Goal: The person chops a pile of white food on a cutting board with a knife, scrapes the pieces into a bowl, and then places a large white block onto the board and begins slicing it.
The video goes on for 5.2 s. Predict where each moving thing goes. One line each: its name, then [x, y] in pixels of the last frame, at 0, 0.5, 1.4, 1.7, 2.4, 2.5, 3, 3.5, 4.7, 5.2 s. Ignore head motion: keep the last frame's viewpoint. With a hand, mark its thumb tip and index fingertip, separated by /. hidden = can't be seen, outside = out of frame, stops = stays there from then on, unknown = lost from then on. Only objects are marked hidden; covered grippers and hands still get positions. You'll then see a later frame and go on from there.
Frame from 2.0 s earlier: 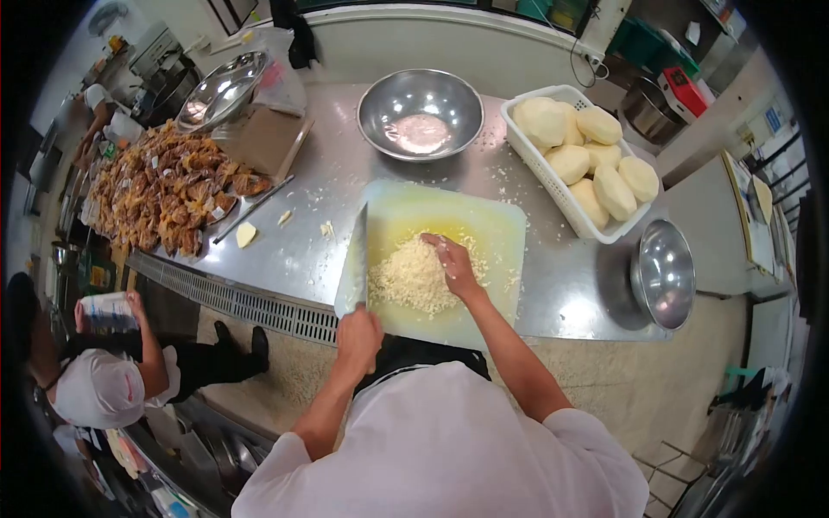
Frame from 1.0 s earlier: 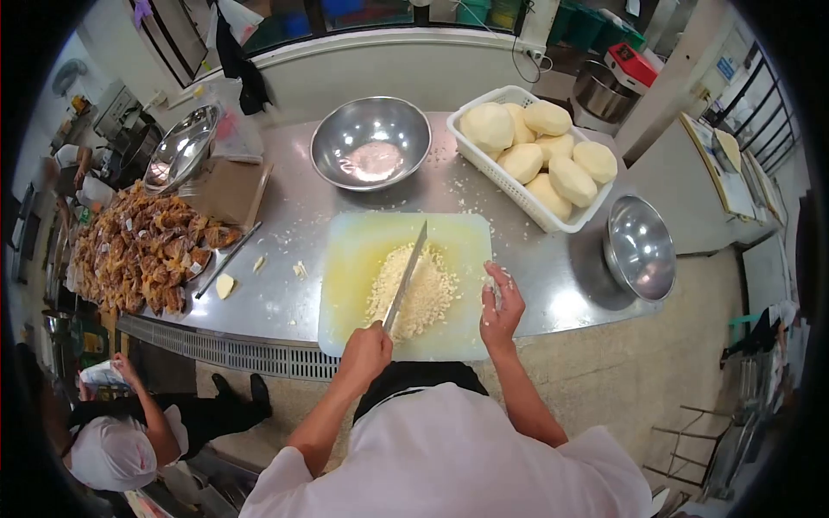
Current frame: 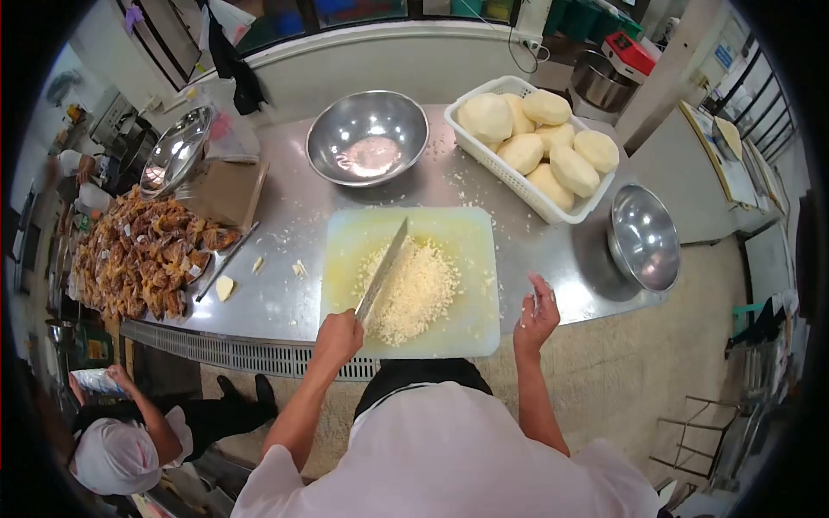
cleaver with wooden handle: [380, 275] [389, 297] [353, 258] [369, 237] [384, 271] [389, 270] [422, 274] [378, 268] [384, 259] [357, 249]
pile of chopped white vegetable: [412, 286] [406, 269] [409, 272] [392, 276] [411, 284] [415, 281] [417, 281] [416, 286] [410, 272] [398, 273]
left hand: [358, 320]/[351, 324] [346, 312]/[338, 309] [327, 301]/[320, 306] [342, 276]/[341, 276] [378, 317]/[375, 330] [381, 325]/[376, 335] [396, 319]/[390, 323] [360, 311]/[353, 316] [355, 308]/[350, 310] [329, 288]/[323, 290]
right hand: [533, 294]/[535, 273] [539, 293]/[543, 271] [482, 262]/[489, 243] [417, 259]/[417, 242] [431, 260]/[420, 245] [458, 261]/[446, 242] [498, 280]/[494, 254] [487, 290]/[483, 269] [513, 289]/[513, 263] [457, 246]/[469, 229]

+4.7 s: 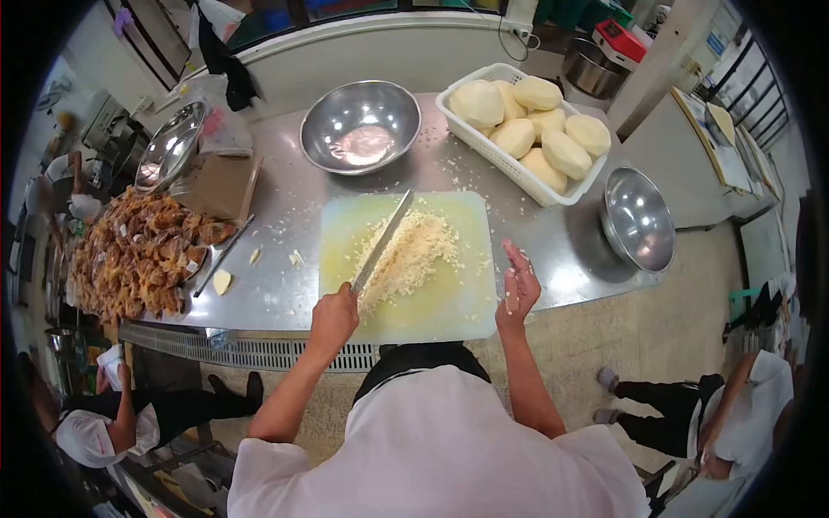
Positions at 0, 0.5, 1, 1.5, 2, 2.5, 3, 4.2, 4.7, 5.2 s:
cleaver with wooden handle: [381, 243] [354, 235] [395, 248] [374, 269] [420, 255] [435, 323] [385, 257] [342, 273] [331, 315] [385, 260]
pile of chopped white vegetable: [407, 256] [395, 257] [397, 274] [396, 281] [409, 272] [409, 272] [404, 262] [396, 286] [402, 286] [396, 257]
left hand: [353, 293]/[348, 296] [327, 275]/[321, 277] [352, 270]/[350, 269] [373, 309]/[369, 319] [394, 309]/[390, 309] [389, 342]/[381, 341] [354, 295]/[348, 294] [350, 318]/[347, 321] [346, 350]/[349, 348] [394, 295]/[398, 295]
right hand: [510, 268]/[509, 243] [452, 230]/[464, 213] [445, 237]/[436, 231] [408, 249]/[397, 241] [493, 245]/[475, 219] [524, 256]/[513, 228] [506, 256]/[494, 231] [395, 243]/[386, 238] [433, 260]/[425, 244] [424, 229]/[405, 218]

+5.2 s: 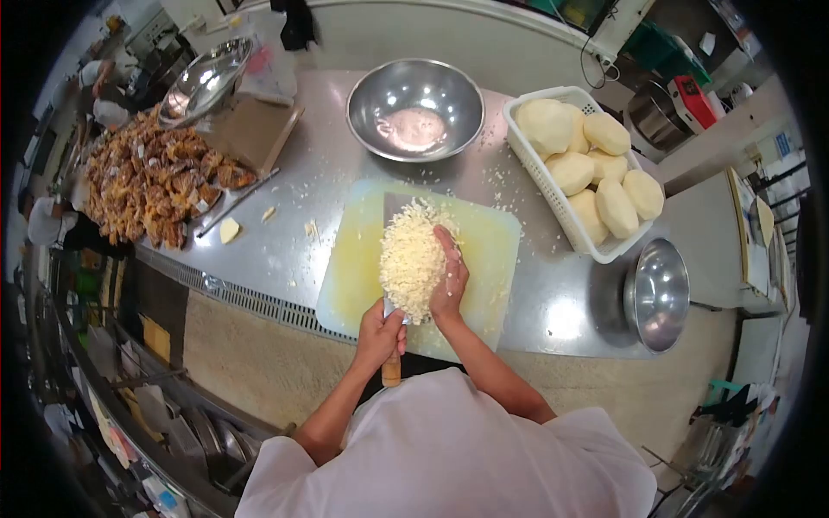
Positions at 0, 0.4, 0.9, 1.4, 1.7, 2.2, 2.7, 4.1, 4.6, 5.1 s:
cleaver with wooden handle: [404, 265] [400, 123] [365, 229] [442, 292] [340, 222] [342, 263] [448, 269] [353, 284] [348, 259] [349, 241]
pile of chopped white vegetable: [414, 258] [397, 98] [419, 118] stops
large peeled white root vegetable: [617, 207] [617, 207] [617, 207] [617, 207] [617, 207] [617, 207] [617, 207] [619, 200] [566, 249] [440, 283]
left hand: [403, 305]/[407, 305] [401, 142]/[398, 142] [322, 272]/[316, 275] [385, 306]/[386, 304] [321, 253]/[319, 259] [329, 310]/[326, 313] [423, 315]/[428, 324] [362, 321]/[360, 324] [352, 297]/[352, 301] [331, 288]/[336, 285]
right hand: [455, 249]/[438, 229] [449, 78]/[435, 71] [426, 244]/[429, 222] [536, 298]/[535, 270] [448, 295]/[465, 271] [474, 318]/[480, 293] [431, 297]/[453, 271] [617, 219]/[636, 193] [579, 261]/[586, 237] [441, 316]/[437, 269]

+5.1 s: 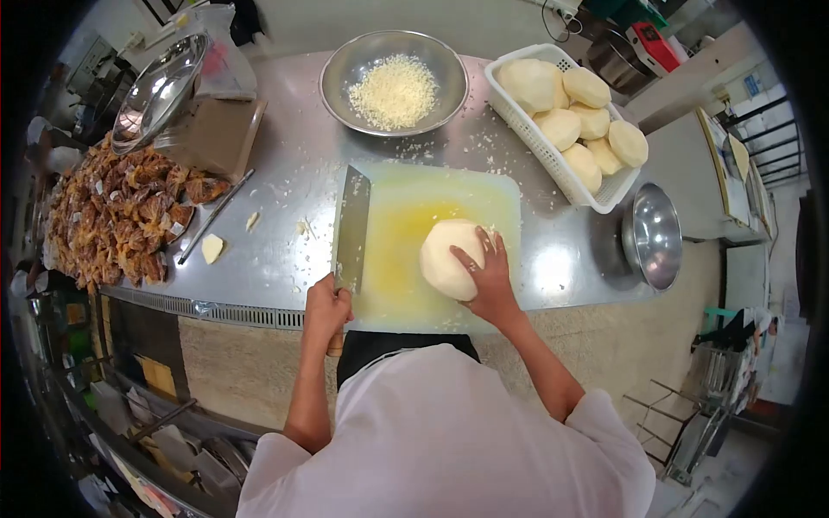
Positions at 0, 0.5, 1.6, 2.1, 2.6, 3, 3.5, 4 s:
cleaver with wooden handle: [351, 233] [391, 236] [415, 250] [429, 225] [430, 230] [425, 243] [428, 245] [438, 223]
left hand: [343, 287]/[346, 283] [367, 286]/[361, 273] [390, 308]/[384, 288] [403, 291]/[401, 272] [402, 292]/[398, 268] [401, 310]/[394, 285] [405, 316]/[400, 295] [415, 289]/[410, 271]
right hand: [463, 292]/[455, 246] [444, 239]/[440, 227] [445, 234]/[439, 223] [446, 237]/[438, 225] [446, 239]/[440, 227] [447, 237]/[439, 223] [451, 240]/[444, 225] [456, 241]/[448, 227]

